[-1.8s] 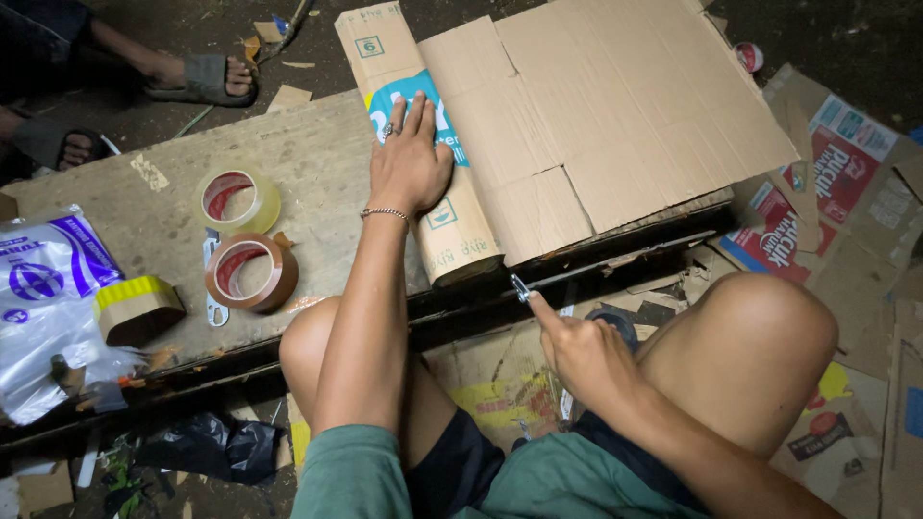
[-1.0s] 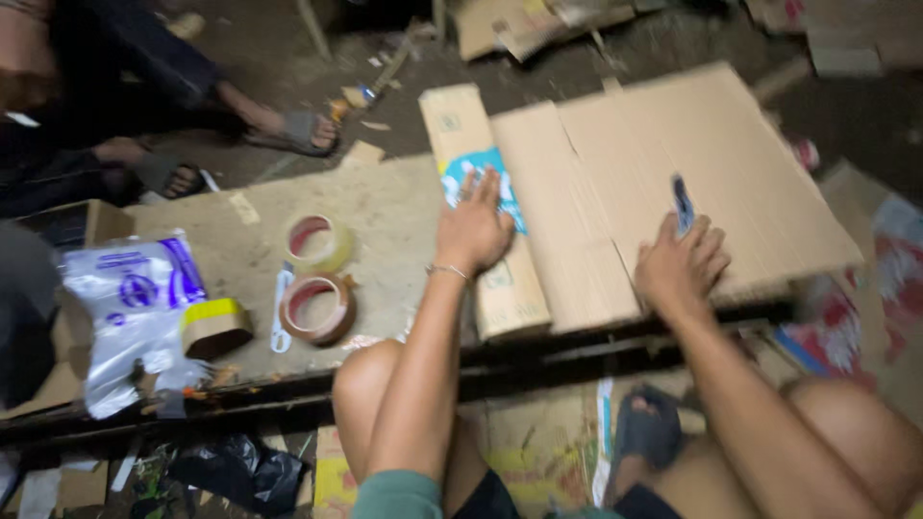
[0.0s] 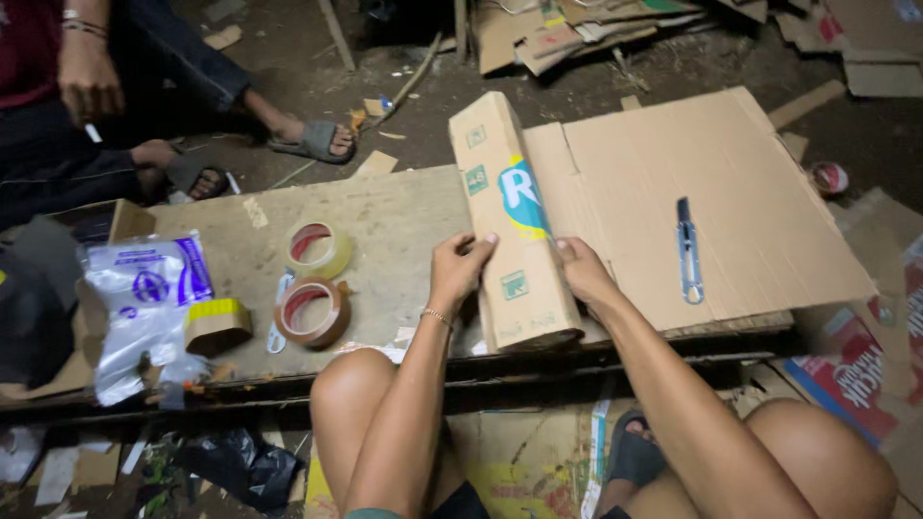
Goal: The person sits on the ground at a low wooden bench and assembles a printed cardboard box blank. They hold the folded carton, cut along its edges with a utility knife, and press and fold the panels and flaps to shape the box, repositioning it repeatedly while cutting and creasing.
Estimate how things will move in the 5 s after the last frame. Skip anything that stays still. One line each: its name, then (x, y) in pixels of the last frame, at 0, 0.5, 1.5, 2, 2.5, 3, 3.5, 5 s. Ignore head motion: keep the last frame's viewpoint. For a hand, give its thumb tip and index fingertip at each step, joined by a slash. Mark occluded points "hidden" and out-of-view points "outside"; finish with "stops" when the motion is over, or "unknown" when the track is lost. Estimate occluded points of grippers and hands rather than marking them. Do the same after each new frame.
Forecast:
printed cardboard box blank: (516, 221) (514, 222) (456, 232) (459, 228) (460, 230) (459, 227) (459, 228) (464, 221)
blue utility knife: (689, 251) (689, 251) (689, 251) (689, 251) (689, 251) (689, 251) (689, 251) (483, 160)
left hand: (489, 239)/(484, 239) (525, 279)/(480, 227) (456, 283)/(429, 241) (491, 297)/(454, 236) (488, 298)/(453, 237) (486, 287)/(450, 234) (488, 288)/(450, 236) (492, 287)/(455, 228)
right hand: (551, 234)/(540, 239) (572, 243)/(578, 229) (462, 286)/(483, 234) (512, 270)/(490, 254) (500, 280)/(493, 261) (497, 274)/(488, 253) (501, 273)/(494, 251) (489, 167)/(487, 152)

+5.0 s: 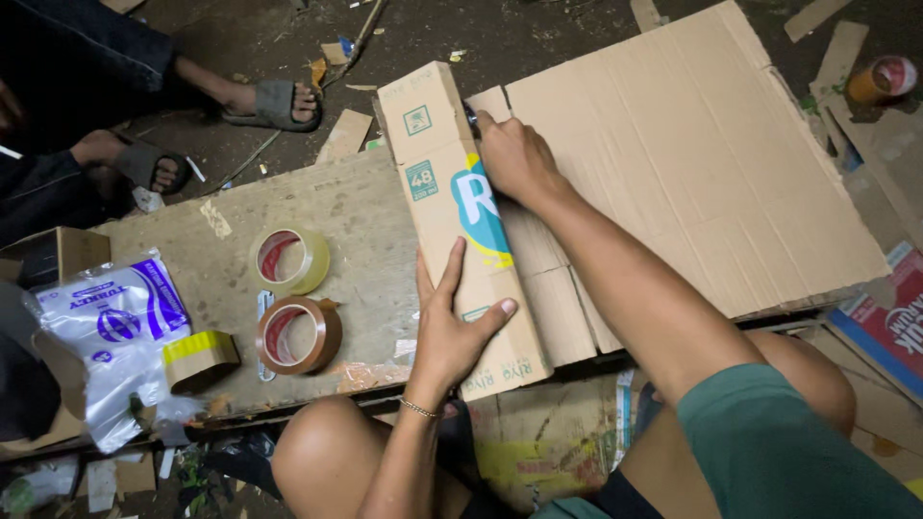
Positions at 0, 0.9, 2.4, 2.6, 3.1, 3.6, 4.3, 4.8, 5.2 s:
blue utility knife: (480, 127) (512, 234) (473, 118) (467, 115) (482, 152) (563, 378) (698, 148) (693, 168) (693, 168)
left hand: (510, 308)/(457, 237) (509, 309)/(455, 242) (503, 309)/(453, 241) (504, 310)/(453, 241) (503, 309)/(452, 241) (505, 308)/(453, 243) (505, 289)/(402, 235) (497, 290)/(415, 233) (460, 267)/(433, 229)
right hand: (489, 141)/(485, 119) (529, 242)/(514, 231) (486, 130)/(483, 123) (481, 126)/(480, 121) (497, 152)/(495, 149) (591, 405)/(586, 380) (711, 186)/(714, 171) (506, 220)/(505, 241) (502, 227)/(502, 246)

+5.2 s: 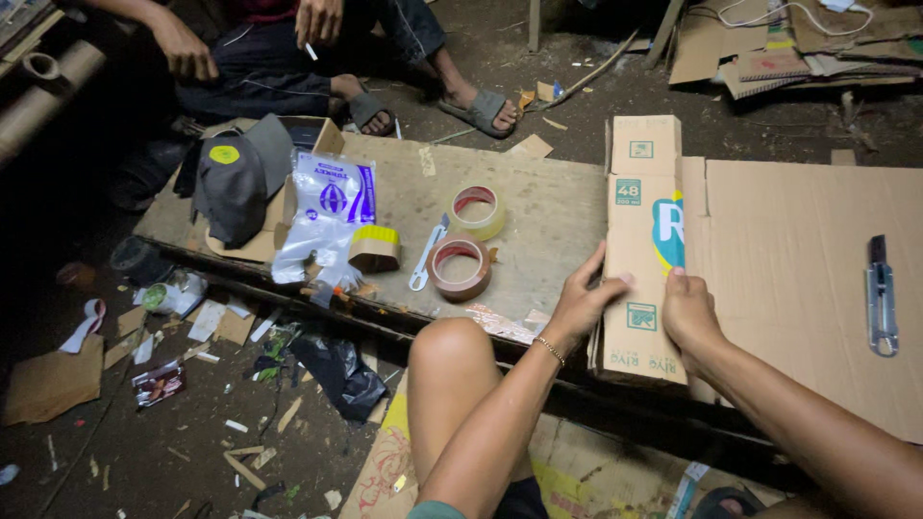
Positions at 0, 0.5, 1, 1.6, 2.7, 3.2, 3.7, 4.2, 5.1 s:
printed cardboard box blank: (646, 248) (670, 247) (704, 244) (728, 258) (651, 245) (643, 245) (625, 250) (635, 258) (632, 257)
left hand: (626, 283)/(606, 247) (666, 305)/(624, 248) (742, 319)/(699, 240) (690, 267)/(665, 235) (657, 281)/(629, 245) (680, 267)/(659, 213) (622, 235)/(590, 197) (636, 186)/(622, 178) (656, 219)/(665, 181)
right hand: (676, 269)/(659, 289) (695, 282)/(657, 282) (729, 293)/(741, 293) (739, 297)/(742, 266) (648, 309)/(676, 248) (641, 305)/(666, 253) (645, 204)/(660, 166) (663, 217)/(658, 166) (657, 213)/(669, 169)

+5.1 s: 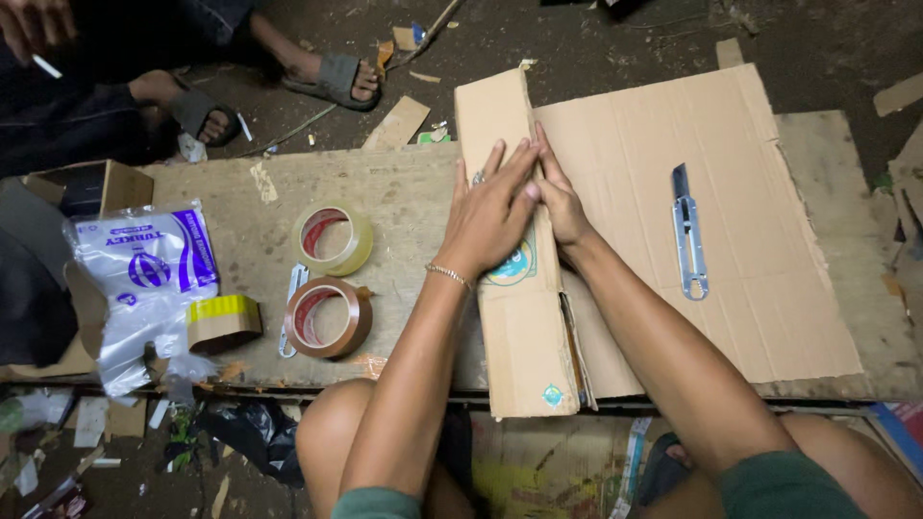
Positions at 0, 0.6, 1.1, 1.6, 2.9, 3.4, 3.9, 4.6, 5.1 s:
printed cardboard box blank: (519, 242) (517, 233) (521, 236) (522, 238) (517, 239) (520, 240) (521, 239) (518, 228) (533, 226)
blue utility knife: (688, 234) (688, 234) (688, 234) (678, 216) (546, 153) (581, 311) (669, 514) (782, 286) (782, 286)
left hand: (530, 197)/(531, 148) (581, 331)/(563, 256) (573, 332)/(558, 260) (562, 329)/(548, 240) (560, 336)/(540, 234) (569, 324)/(543, 230) (563, 326)/(547, 228) (545, 285)/(536, 231) (475, 249)/(494, 245)
right hand: (532, 186)/(536, 126) (588, 240)/(546, 205) (609, 357)/(571, 314) (672, 252)/(693, 242) (564, 165)/(553, 158) (609, 329)/(590, 297) outside/(674, 464) (563, 264)/(550, 267) (562, 275)/(572, 253)

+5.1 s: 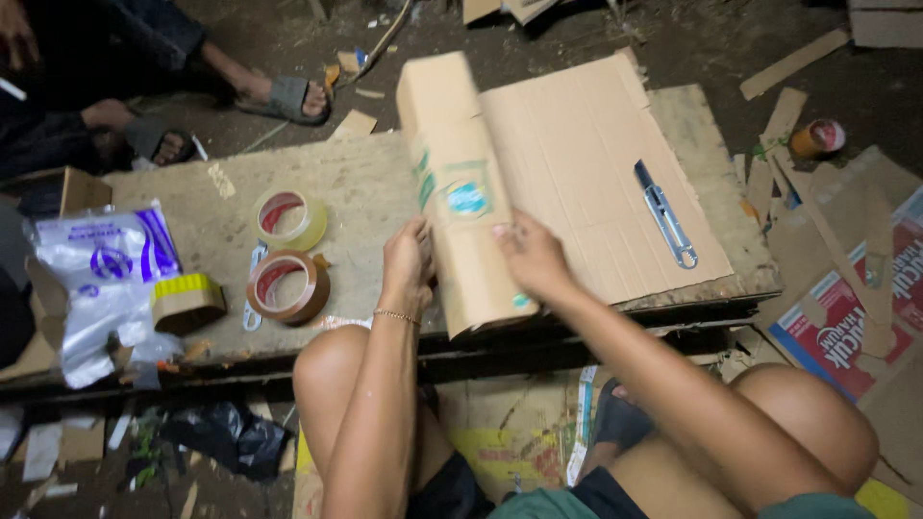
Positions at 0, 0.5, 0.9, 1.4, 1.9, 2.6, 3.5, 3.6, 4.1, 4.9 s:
printed cardboard box blank: (467, 195) (496, 190) (504, 189) (506, 188) (469, 196) (468, 205) (474, 220) (473, 219) (475, 222) (470, 197)
left hand: (420, 219)/(438, 217) (498, 227)/(465, 197) (527, 221)/(480, 186) (494, 240)/(467, 214) (448, 249)/(431, 219) (450, 138)/(445, 136) (444, 131)/(422, 119) (441, 132)/(423, 120) (443, 134)/(424, 122) (490, 277)/(456, 246)
right hand: (494, 230)/(503, 215) (533, 227)/(530, 208) (551, 213)/(549, 176) (548, 234)/(537, 193) (502, 247)/(496, 206) (500, 249)/(495, 205) (465, 125)/(459, 92) (464, 128)/(455, 89) (475, 136)/(477, 106) (466, 121)/(463, 83)

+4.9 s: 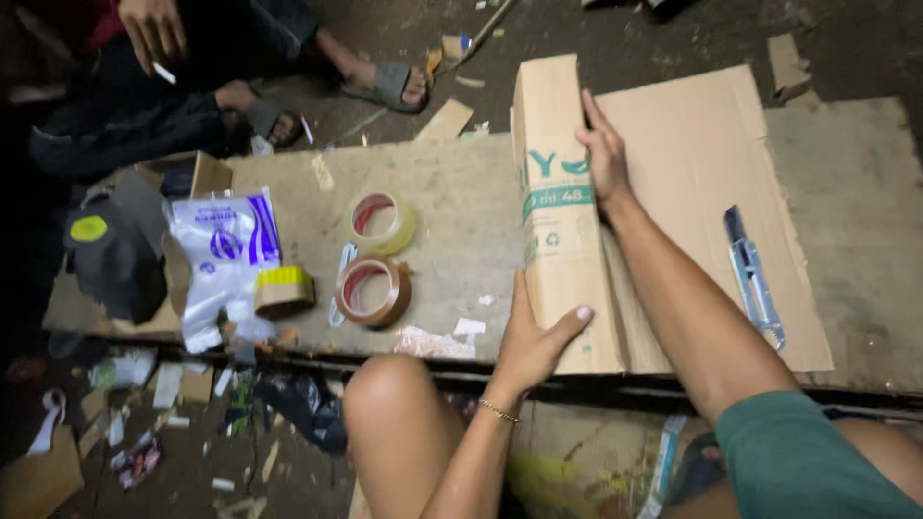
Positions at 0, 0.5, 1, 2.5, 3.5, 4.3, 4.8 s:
left hand: (581, 313)/(546, 269) (581, 303)/(553, 268) (570, 304)/(552, 270) (573, 183)/(534, 185) (576, 145)/(508, 122) (589, 147)/(514, 116) (586, 149)/(510, 114)
right hand: (576, 130)/(577, 84) (621, 260)/(607, 218) (604, 317)/(613, 249) (579, 158)/(576, 129) (632, 169)/(621, 149) (582, 157)/(628, 103) (611, 165)/(611, 125)

